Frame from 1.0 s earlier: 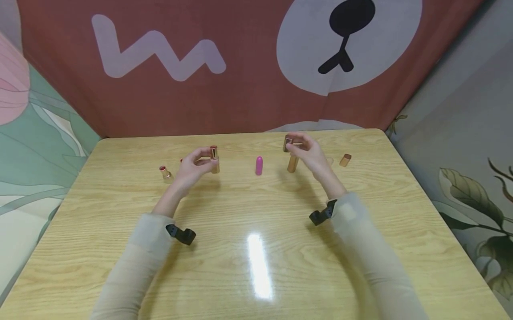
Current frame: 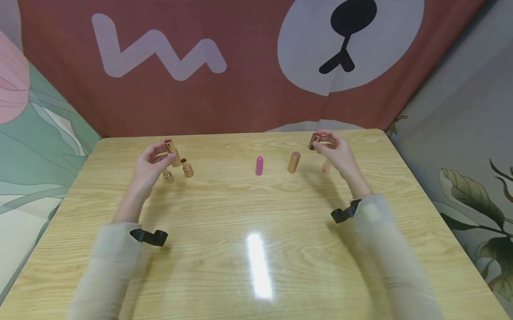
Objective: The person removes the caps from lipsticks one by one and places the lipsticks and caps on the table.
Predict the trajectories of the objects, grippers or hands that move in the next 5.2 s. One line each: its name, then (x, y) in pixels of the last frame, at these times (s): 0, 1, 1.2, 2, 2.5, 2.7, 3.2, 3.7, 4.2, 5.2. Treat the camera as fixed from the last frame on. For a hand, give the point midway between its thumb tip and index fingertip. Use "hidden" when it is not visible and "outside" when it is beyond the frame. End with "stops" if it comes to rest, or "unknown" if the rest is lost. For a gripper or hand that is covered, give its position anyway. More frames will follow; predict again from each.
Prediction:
gold lipstick base: (173, 153) (138, 160) (138, 162) (142, 168) (145, 171) (145, 172) (147, 174) (149, 176) stops
gold lipstick cap: (314, 141) (344, 142) (350, 143) (361, 151) (366, 156) (365, 158) (362, 165) stops
left hand: (175, 150) (138, 157) (139, 161) (143, 165) (145, 168) (145, 168) (147, 170) (151, 171) (152, 172) (138, 163)
right hand: (317, 137) (347, 138) (353, 138) (365, 147) (369, 153) (369, 156) (365, 162) (364, 164) (365, 164) (383, 154)

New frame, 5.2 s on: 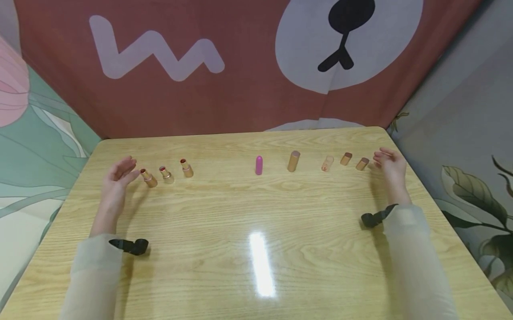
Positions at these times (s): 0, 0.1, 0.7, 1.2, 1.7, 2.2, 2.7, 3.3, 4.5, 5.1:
pink lipstick base: (259, 172) (259, 172) (259, 172) (259, 172) (259, 172) (259, 172) (259, 172) (259, 172) (258, 172) (248, 173)
left hand: (137, 163) (134, 160) (151, 152) (185, 157) (208, 164) (222, 168) (231, 171) (236, 173) (242, 171) (251, 170)
right hand: (383, 152) (383, 149) (361, 137) (338, 136) (312, 143) (291, 150) (276, 157) (267, 159) (259, 166) (252, 165)

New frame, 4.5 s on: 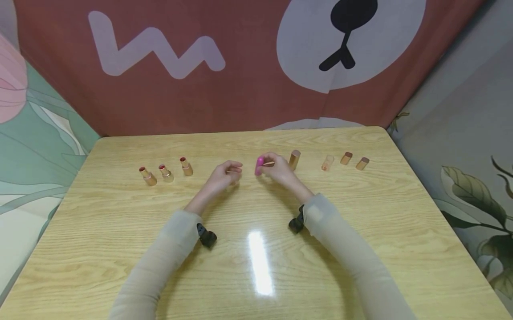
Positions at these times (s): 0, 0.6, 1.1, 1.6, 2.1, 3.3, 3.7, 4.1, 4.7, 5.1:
pink lipstick base: (258, 172) (248, 172) (248, 171) (249, 171) (250, 173) (250, 173) (251, 177) (251, 175) (243, 173) (231, 170)
pink lipstick cap: (260, 163) (252, 162) (253, 161) (254, 160) (255, 161) (255, 164) (258, 160) (260, 157) (269, 147) (276, 144)
left hand: (243, 170) (251, 169) (252, 171) (255, 172) (256, 171) (256, 173) (256, 170) (256, 171) (248, 168) (235, 165)
right hand: (259, 165) (252, 164) (253, 163) (254, 163) (254, 163) (254, 165) (259, 160) (261, 155) (270, 145) (277, 141)

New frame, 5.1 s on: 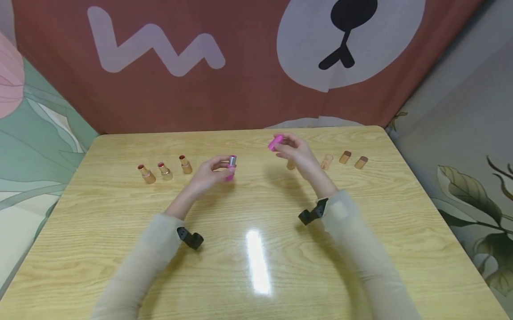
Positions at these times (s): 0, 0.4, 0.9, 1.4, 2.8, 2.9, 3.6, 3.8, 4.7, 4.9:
pink lipstick base: (231, 168) (209, 165) (186, 161) (161, 158) (118, 164) (118, 166) (125, 172) (128, 174) (135, 176) (135, 177)
pink lipstick cap: (276, 142) (290, 139) (305, 138) (330, 137) (383, 147) (384, 149) (382, 160) (380, 163) stops
left hand: (235, 164) (213, 160) (191, 156) (165, 152) (120, 161) (119, 163) (125, 170) (129, 171) (136, 175) (138, 176)
right hand: (277, 139) (290, 136) (308, 136) (331, 134) (384, 146) (385, 147) (381, 160) (380, 162) stops

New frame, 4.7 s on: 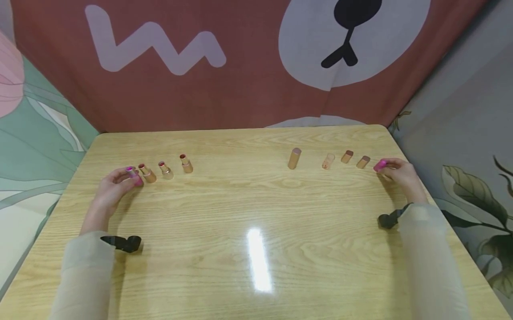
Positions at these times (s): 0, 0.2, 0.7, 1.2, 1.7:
left hand: (137, 174) (139, 175) (137, 176) (134, 171) (119, 153)
right hand: (380, 165) (383, 166) (388, 165) (398, 158) (392, 142)

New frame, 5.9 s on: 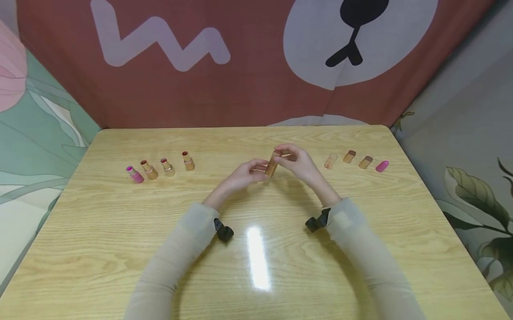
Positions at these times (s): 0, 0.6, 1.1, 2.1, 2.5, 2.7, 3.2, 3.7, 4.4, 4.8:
rose-gold lipstick base: (269, 172) (268, 174) (265, 174) (266, 177) (264, 178) (264, 175) (258, 174) (245, 173) (217, 165) (193, 164)
rose-gold lipstick cap: (275, 157) (272, 159) (270, 159) (273, 164) (274, 162) (279, 156) (288, 151) (294, 149) (309, 146) (323, 145)
left hand: (270, 169) (271, 169) (271, 166) (275, 169) (272, 170) (271, 172) (264, 171) (250, 171) (220, 163) (196, 161)
right hand: (277, 153) (275, 152) (274, 153) (277, 158) (279, 155) (283, 151) (292, 145) (297, 145) (311, 142) (324, 140)

